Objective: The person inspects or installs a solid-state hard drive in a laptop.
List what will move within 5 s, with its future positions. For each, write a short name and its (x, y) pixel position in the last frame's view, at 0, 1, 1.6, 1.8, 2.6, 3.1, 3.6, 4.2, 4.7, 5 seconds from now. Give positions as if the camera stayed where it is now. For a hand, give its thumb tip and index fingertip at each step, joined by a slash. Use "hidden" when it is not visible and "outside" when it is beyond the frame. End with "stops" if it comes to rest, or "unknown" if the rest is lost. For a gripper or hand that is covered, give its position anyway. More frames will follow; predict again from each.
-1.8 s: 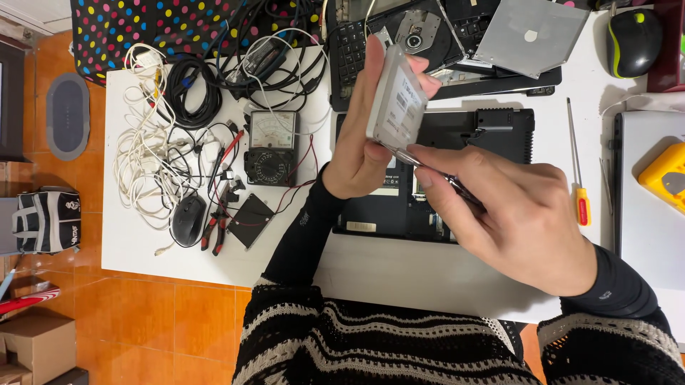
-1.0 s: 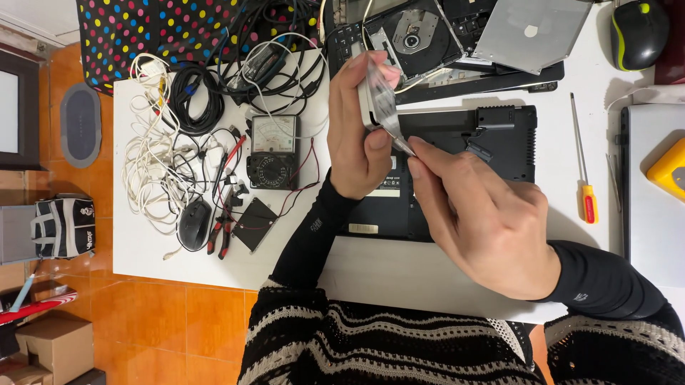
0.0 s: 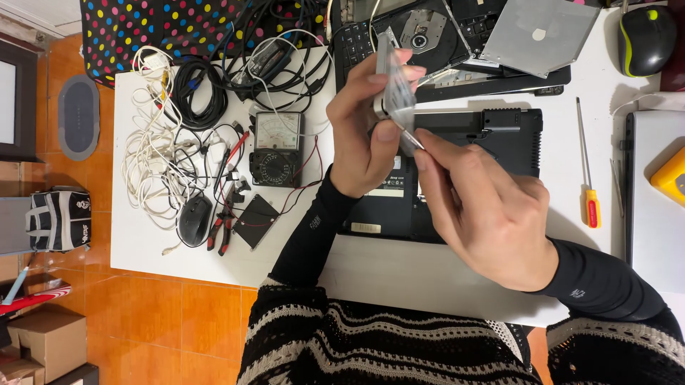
white solid-state drive: (394, 88) (400, 87) (397, 83) (396, 84) (424, 156) (425, 150) (441, 147) (401, 159) stops
slim silver metal hand tool: (426, 154) (414, 136) (411, 133) (411, 133) (480, 140) (493, 152) (482, 168) (454, 197) stops
left hand: (393, 130)/(376, 77) (387, 107)/(365, 84) (387, 114)/(363, 82) (388, 115)/(363, 83) (402, 108)/(399, 76) (428, 184)/(426, 111) (451, 191)/(410, 111) (366, 138)/(412, 123) (372, 135)/(421, 130) (373, 137)/(421, 136)
right hand: (422, 156)/(427, 132) (416, 148)/(420, 130) (415, 147)/(419, 127) (415, 145)/(419, 128) (456, 162)/(486, 138) (479, 161)/(482, 154) (465, 176)/(459, 175) (452, 199)/(446, 190) (454, 198)/(448, 191) (452, 200)/(454, 194)

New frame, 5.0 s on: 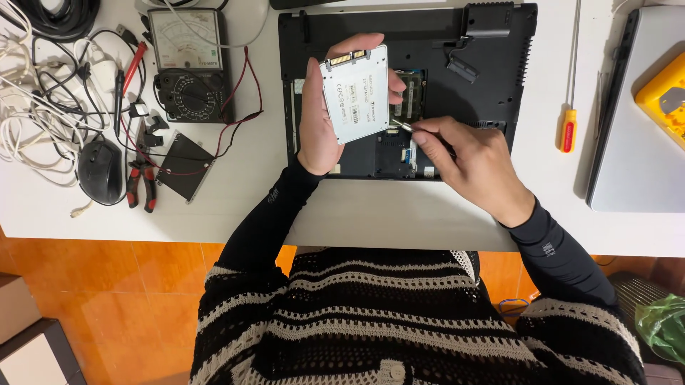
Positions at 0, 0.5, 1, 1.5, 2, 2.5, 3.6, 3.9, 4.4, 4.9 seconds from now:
white solid-state drive: (356, 94) (364, 98) (375, 101) (371, 103) (369, 103) (364, 98) (368, 92) (379, 77) (385, 89) (383, 103)
slim silver metal hand tool: (420, 134) (417, 134) (419, 134) (421, 141) (421, 144) (419, 141) (425, 129) (436, 123) (438, 132) (431, 122)
left hand: (306, 59)/(377, 50) (318, 70)/(385, 57) (335, 77)/(395, 69) (327, 65)/(392, 73) (322, 63)/(391, 69) (318, 54)/(385, 66) (314, 55)/(386, 50) (381, 66)/(351, 21) (403, 136)/(400, 42) (395, 146)/(403, 73)
right hand: (419, 138)/(422, 128) (416, 136)/(418, 128) (419, 140)/(419, 132) (420, 145)/(417, 139) (421, 148)/(416, 141) (417, 144)/(412, 140) (428, 139)/(420, 130) (433, 128)/(427, 124) (431, 136)/(434, 123) (433, 131)/(438, 119)

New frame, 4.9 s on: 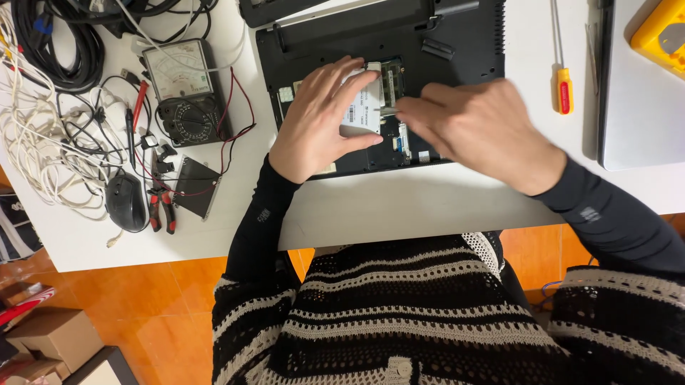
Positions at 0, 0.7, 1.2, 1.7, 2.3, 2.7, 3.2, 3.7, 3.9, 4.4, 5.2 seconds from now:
white solid-state drive: (358, 103) (370, 117) (377, 102) (377, 89) (377, 87) (380, 90) (380, 92) (380, 90) (380, 90) (377, 86) (378, 73)
slim silver metal hand tool: (402, 112) (412, 137) (417, 118) (415, 108) (416, 109) (418, 107) (419, 110) (418, 109) (419, 109) (418, 107) (420, 101)
left hand: (379, 141)/(371, 71) (385, 157)/(388, 105) (394, 141)/(394, 89) (393, 128)/(394, 79) (392, 128)/(396, 92) (394, 126)/(396, 104) (383, 126)/(383, 114) (385, 122)/(388, 107) (385, 123)/(388, 108) (392, 124)/(394, 97) (389, 117)/(357, 51)
right hand: (406, 121)/(409, 108) (423, 149)/(416, 139) (438, 128)/(441, 125) (443, 117)/(445, 114) (438, 116)/(422, 108) (433, 115)/(421, 102) (434, 120)/(424, 110) (431, 117)/(426, 105) (432, 116)/(423, 106) (428, 116)/(426, 103) (430, 109)/(432, 101)

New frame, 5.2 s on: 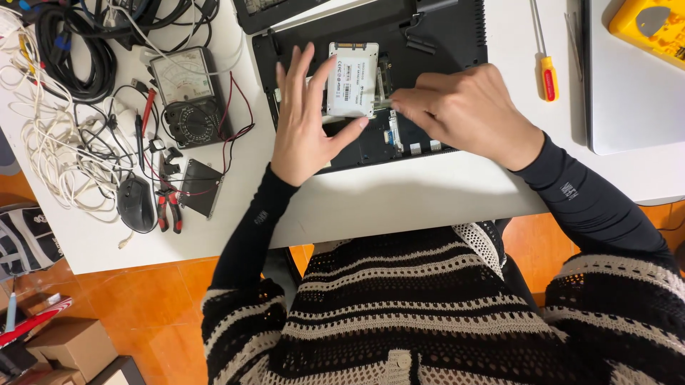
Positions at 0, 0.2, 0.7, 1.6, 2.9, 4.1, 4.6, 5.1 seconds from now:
white solid-state drive: (352, 80) (351, 79) (357, 76) (363, 81) (374, 64) stops
slim silver metal hand tool: (391, 103) (387, 103) (377, 107) (372, 115) (411, 93) (407, 61) (417, 78) (418, 81)
left hand: (366, 121)/(331, 60) (373, 122)/(329, 66) (364, 120)/(336, 79) (366, 124)/(337, 82) (381, 104)/(384, 27) (395, 102)/(398, 61) (393, 102)/(391, 79) (388, 103)/(392, 80)
right hand: (400, 109)/(402, 103) (399, 107)/(402, 100) (400, 112)/(388, 103) (406, 110)/(387, 107) (430, 103)/(419, 89) (432, 73)/(431, 67) (425, 80)/(427, 74) (426, 82)/(427, 77)

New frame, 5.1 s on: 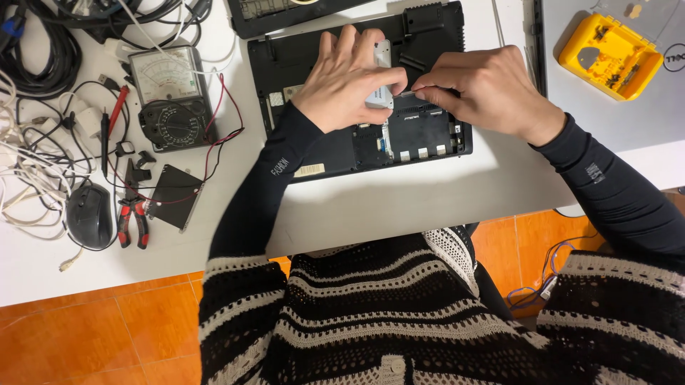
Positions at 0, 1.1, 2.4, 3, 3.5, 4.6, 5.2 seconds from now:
white solid-state drive: (374, 76) (372, 80) (362, 101) (362, 103) (364, 110) stops
slim silver metal hand tool: (415, 93) (414, 92) (428, 89) (535, 81) (530, 96) (422, 95) (421, 94)
long screwdriver with yellow and red handle: (500, 27) (500, 27) (500, 27) (517, 55) (504, 74) (486, 38) (486, 38)
left hand: (381, 113)/(388, 91) (371, 110)/(389, 68) (347, 143)/(384, 90) (354, 147)/(381, 90) (359, 149)/(377, 90) (361, 150)/(385, 95) (362, 151)/(385, 94)
right hand: (423, 94)/(423, 90) (420, 97)/(421, 91) (440, 94)/(440, 88) (532, 87)/(535, 82) (518, 91)/(525, 88) (431, 101)/(438, 90) (433, 100)/(434, 89)

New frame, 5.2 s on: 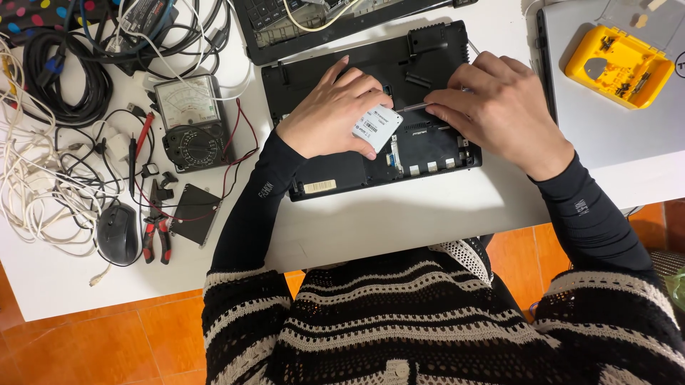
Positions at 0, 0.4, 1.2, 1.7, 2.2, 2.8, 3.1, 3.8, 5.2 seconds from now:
white solid-state drive: (372, 123) (372, 123) (372, 123) (372, 126) (373, 131) (366, 133) (366, 133) (366, 133) (354, 134)
slim silver metal hand tool: (422, 106) (417, 109) (417, 94) (418, 92) (417, 91) (425, 110) (420, 114) (420, 116) (401, 126)
left hand: (368, 162)/(388, 108) (368, 160)/(387, 109) (370, 155)/(389, 110) (364, 155)/(392, 114) (358, 157)/(387, 115) (351, 158)/(374, 108) (352, 158)/(370, 108) (351, 159)/(367, 106) (356, 165)/(367, 118)
right hand: (433, 111)/(434, 101) (437, 115)/(430, 105) (429, 96)/(428, 85) (425, 99)/(428, 86) (420, 102)/(418, 86) (431, 117)/(435, 106) (420, 121)/(426, 112) (419, 122)/(426, 115) (403, 131)/(409, 125)

